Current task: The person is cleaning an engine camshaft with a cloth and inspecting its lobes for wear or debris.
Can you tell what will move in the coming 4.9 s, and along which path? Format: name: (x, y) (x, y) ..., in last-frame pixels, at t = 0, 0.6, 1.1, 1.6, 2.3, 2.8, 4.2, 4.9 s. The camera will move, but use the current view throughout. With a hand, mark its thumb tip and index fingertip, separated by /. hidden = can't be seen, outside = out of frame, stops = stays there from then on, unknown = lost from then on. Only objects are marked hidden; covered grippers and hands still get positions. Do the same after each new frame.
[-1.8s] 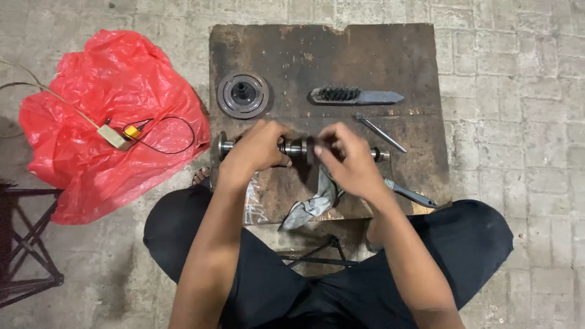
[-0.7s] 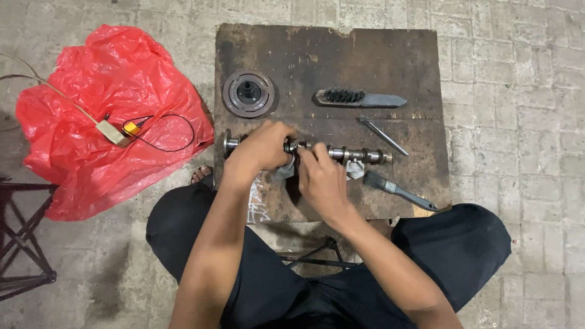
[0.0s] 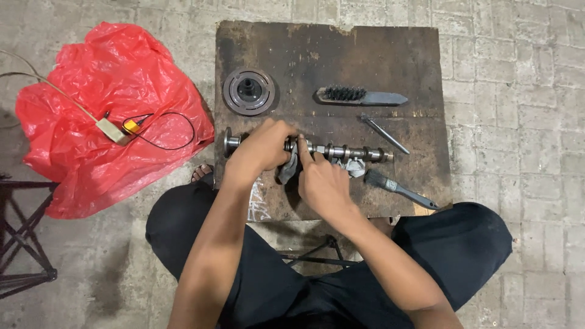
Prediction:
grey cloth rag: (292, 164) (291, 164) (311, 168) (297, 172) (298, 150) (301, 167) (293, 186) (293, 186)
right hand: (309, 174)/(303, 139) (305, 181)/(306, 141) (301, 196)/(301, 155) (305, 179)/(304, 170) (310, 152)/(306, 140) (301, 180)/(300, 173) (342, 179)/(338, 168) (310, 154)/(315, 152)

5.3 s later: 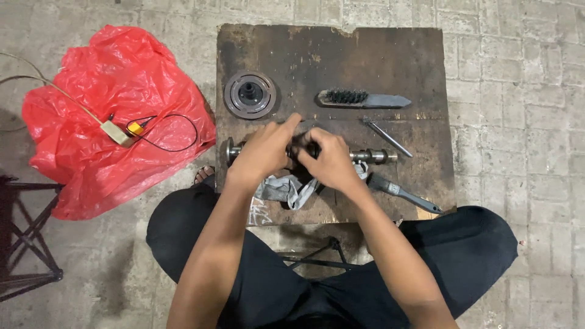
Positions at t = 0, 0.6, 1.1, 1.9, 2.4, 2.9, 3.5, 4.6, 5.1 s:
left hand: (286, 158)/(293, 122) (286, 157)/(298, 116) (286, 160)/(301, 112) stops
right hand: (300, 149)/(303, 150) (302, 154)/(307, 152) (300, 156)/(307, 153) (300, 150)/(306, 149) (300, 157)/(308, 153) (300, 154)/(304, 150) (298, 150)/(307, 148) (298, 148)/(308, 149) (311, 131)/(317, 137)

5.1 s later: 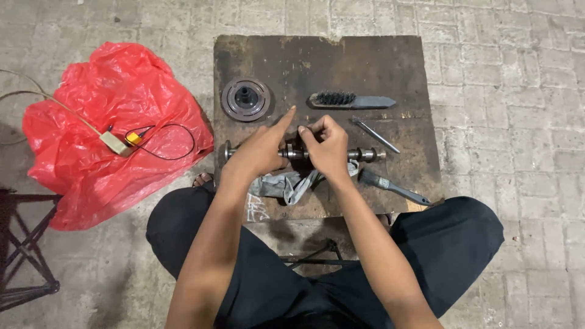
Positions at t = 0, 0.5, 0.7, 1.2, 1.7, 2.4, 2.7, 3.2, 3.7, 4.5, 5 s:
grey cloth rag: (292, 186) (292, 186) (290, 185) (286, 170) (286, 180) (291, 174) (290, 172) (294, 177) (296, 172) (296, 182) (304, 188)
small dark piece of sandpaper: (301, 139) (292, 184) hidden hidden hidden hidden hidden hidden hidden hidden (342, 170)
left hand: (283, 165)/(290, 110) (281, 161)/(282, 152) (280, 164)/(282, 156) (275, 163)/(282, 158) (275, 161)/(283, 157) (272, 166)/(294, 128) (270, 168)/(286, 112) (268, 166)/(286, 112) (269, 162)/(283, 153) (272, 161)/(284, 145) (287, 164)/(287, 137)
right hand: (304, 131)/(310, 137) (289, 184)/(303, 184) (286, 195)/(294, 196) (293, 156)/(298, 156) (295, 171)/(300, 178) (299, 150)/(306, 150) (296, 145)/(299, 144) (286, 153)/(295, 150) (292, 147)/(298, 145) (287, 202)/(293, 197) (337, 176)/(347, 172)

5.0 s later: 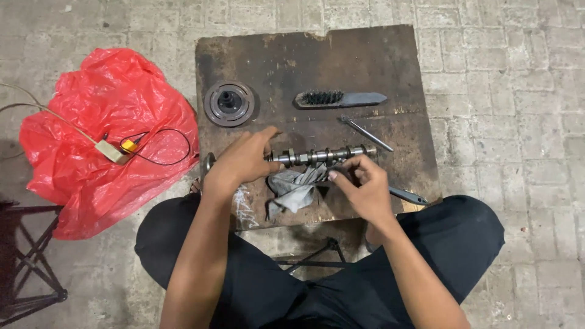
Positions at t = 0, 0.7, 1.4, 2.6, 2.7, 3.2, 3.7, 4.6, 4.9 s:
small dark piece of sandpaper: (336, 170) (344, 164) (309, 162) (299, 158) (298, 167) (298, 162) (298, 165) (297, 170) (298, 170)
left hand: (277, 166)/(277, 137) (277, 165)/(278, 134) (277, 170)/(289, 140) (283, 173)/(285, 166) (283, 174)/(285, 166) (287, 175)/(285, 164) (284, 174)/(283, 161) stops
right hand: (331, 176)/(341, 171) (339, 168)/(345, 164) (308, 165)/(312, 163) (299, 160)/(304, 161) (296, 169)/(302, 167) (294, 167)/(304, 166) (295, 171)/(306, 170) stops

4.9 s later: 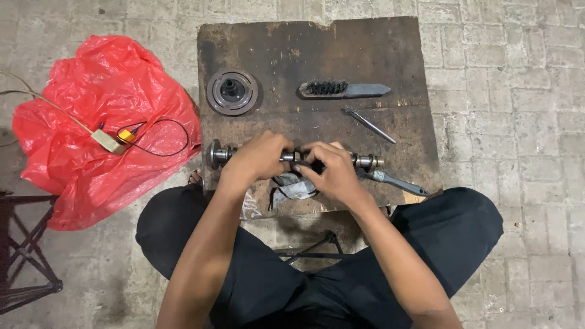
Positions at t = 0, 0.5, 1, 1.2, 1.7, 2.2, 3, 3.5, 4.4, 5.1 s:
small dark piece of sandpaper: (300, 163) (304, 158) (301, 160) (301, 162) (300, 156) (302, 157) (300, 151) (297, 157) (295, 154) (295, 161)
right hand: (297, 167)/(309, 164) (304, 166)/(313, 164) (295, 161)/(304, 165) (292, 161)/(305, 167) (299, 155)/(311, 164) (300, 160)/(311, 164) (304, 152)/(310, 160) (297, 164)/(310, 165) (296, 164)/(297, 159) (304, 173)/(296, 171)

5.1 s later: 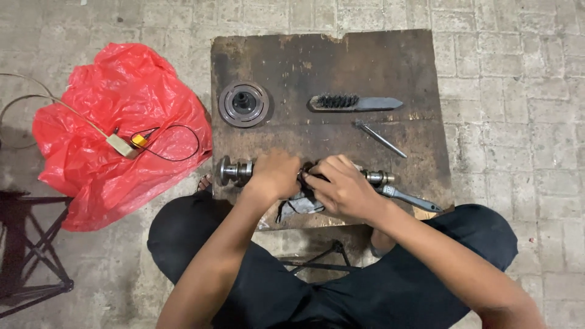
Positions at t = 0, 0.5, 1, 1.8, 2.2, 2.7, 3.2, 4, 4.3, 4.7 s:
right hand: (313, 183)/(306, 180) (315, 178)/(309, 182) (315, 173)/(310, 177) (315, 177)/(308, 178) (317, 165)/(308, 166) (315, 165)/(307, 168) (314, 174)/(308, 176) (315, 174)/(308, 173) (316, 165)/(309, 164) (316, 174)/(307, 177)

